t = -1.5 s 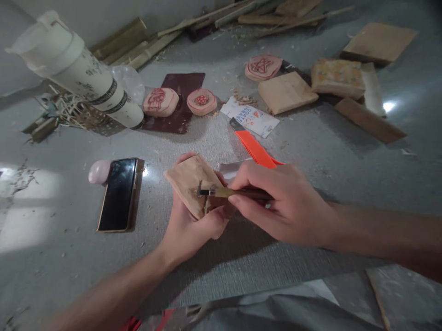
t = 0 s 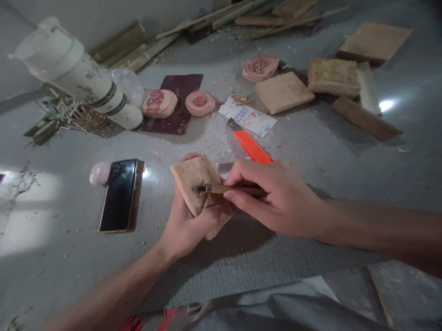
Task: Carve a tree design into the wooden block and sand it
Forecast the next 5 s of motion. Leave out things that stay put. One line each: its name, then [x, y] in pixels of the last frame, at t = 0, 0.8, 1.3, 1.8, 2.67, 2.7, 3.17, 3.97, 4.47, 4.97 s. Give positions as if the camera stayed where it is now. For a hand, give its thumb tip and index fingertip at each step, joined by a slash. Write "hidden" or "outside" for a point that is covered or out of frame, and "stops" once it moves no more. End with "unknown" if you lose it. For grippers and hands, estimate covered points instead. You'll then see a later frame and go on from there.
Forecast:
carved wooden block: [202, 193] [197, 187] [196, 186] [197, 187] [197, 188] [197, 188] [198, 188] [200, 197] [205, 201] [206, 201]
wooden-handled carving knife: [224, 189] [221, 196] [222, 194] [221, 195] [222, 197] [222, 197] [222, 196] [233, 173] [225, 187] [231, 177]
left hand: [229, 206]/[203, 160] [227, 199]/[201, 162] [226, 201]/[196, 160] [228, 199]/[199, 161] [226, 201]/[196, 162] [226, 200]/[196, 161] [227, 200]/[197, 163] [217, 203]/[201, 159] [221, 210]/[209, 160] [224, 211]/[212, 161]
right hand: [226, 197]/[244, 198] [218, 197]/[232, 207] [222, 198]/[235, 202] [219, 196]/[234, 208] [220, 199]/[236, 206] [220, 198]/[236, 206] [220, 197]/[235, 207] [236, 175]/[238, 182] [231, 189]/[226, 193] [235, 178]/[236, 187]

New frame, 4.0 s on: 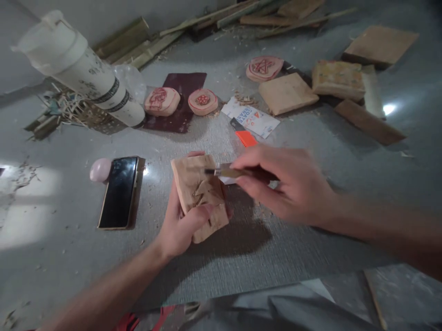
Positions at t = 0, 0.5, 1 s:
wooden-handled carving knife: [235, 173] [226, 187] [233, 178]
left hand: [218, 203]/[202, 158] [222, 210]/[211, 159] [226, 211]/[213, 161]
right hand: [238, 175]/[240, 182] [232, 189]/[227, 193] [237, 179]/[238, 187]

